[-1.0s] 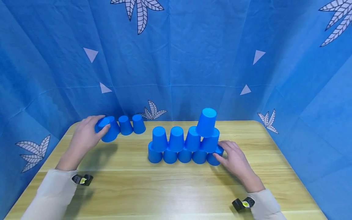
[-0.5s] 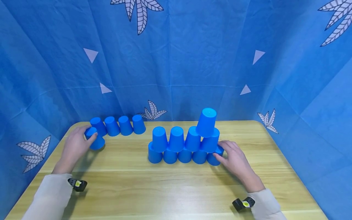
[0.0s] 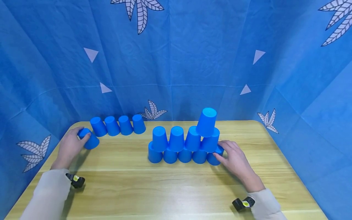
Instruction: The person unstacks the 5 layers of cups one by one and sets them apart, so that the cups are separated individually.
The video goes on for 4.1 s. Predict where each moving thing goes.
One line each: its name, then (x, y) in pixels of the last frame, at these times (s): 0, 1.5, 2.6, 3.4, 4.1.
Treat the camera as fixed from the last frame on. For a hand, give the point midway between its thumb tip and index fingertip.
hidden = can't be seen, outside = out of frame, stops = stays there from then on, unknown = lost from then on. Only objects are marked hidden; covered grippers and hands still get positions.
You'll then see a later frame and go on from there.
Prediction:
left hand: (89, 130) (120, 119) (171, 107) (199, 108) (215, 114)

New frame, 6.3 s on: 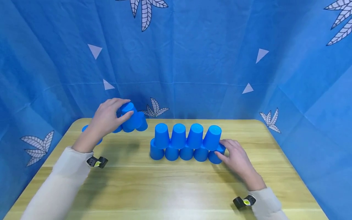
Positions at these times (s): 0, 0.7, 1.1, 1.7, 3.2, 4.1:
blue plastic cup: (130, 117) (112, 129) (109, 132) (107, 133) (114, 131) (114, 131)
left hand: (132, 107) (113, 121) (110, 124) (109, 126) (150, 126) (166, 127)

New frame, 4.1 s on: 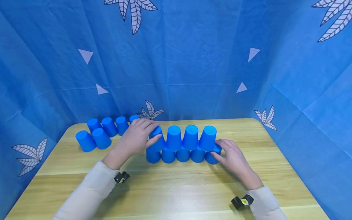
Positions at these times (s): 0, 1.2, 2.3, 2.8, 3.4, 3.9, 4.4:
blue plastic cup: (157, 138) (121, 131) (117, 137) (115, 134) stops
left hand: (161, 130) (123, 123) (119, 129) (127, 125) (149, 125) (165, 128) (176, 129)

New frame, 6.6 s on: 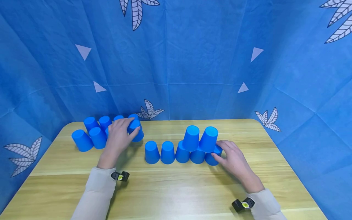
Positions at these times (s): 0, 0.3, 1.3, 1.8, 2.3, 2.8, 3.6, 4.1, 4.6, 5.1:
blue plastic cup: (136, 130) (134, 132) (129, 137) stops
blue plastic cup: (191, 138) (191, 138) (191, 138) (191, 138) (191, 138) (191, 138) (191, 138) (185, 139) (162, 142) (136, 147)
left hand: (138, 123) (136, 124) (132, 127) (132, 127) (141, 125) (159, 130) (194, 133) (191, 133) (167, 137) (140, 140)

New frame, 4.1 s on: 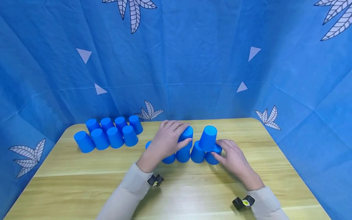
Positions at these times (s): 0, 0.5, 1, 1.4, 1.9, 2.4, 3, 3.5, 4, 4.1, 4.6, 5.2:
blue plastic cup: (185, 138) (161, 141) (136, 147) (117, 149) (99, 149) (82, 153) (75, 157) (71, 159) stops
left hand: (191, 132) (167, 136) (140, 140) (120, 141) (100, 141) (84, 144) (76, 147) (76, 147) (85, 143) (90, 142) (113, 142) (154, 137)

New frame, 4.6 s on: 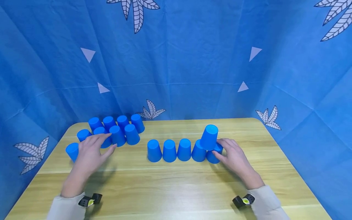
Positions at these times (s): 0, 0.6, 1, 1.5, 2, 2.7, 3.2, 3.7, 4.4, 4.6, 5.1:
blue plastic cup: (209, 137) (209, 137) (209, 137) (209, 137) (209, 138) (195, 138) (170, 140) (140, 139) (108, 144) (101, 147) (96, 151)
left hand: (116, 140) (156, 135) (176, 135) (200, 133) (214, 130) (200, 131) (173, 133) (142, 132) (109, 137) (102, 139) (96, 143)

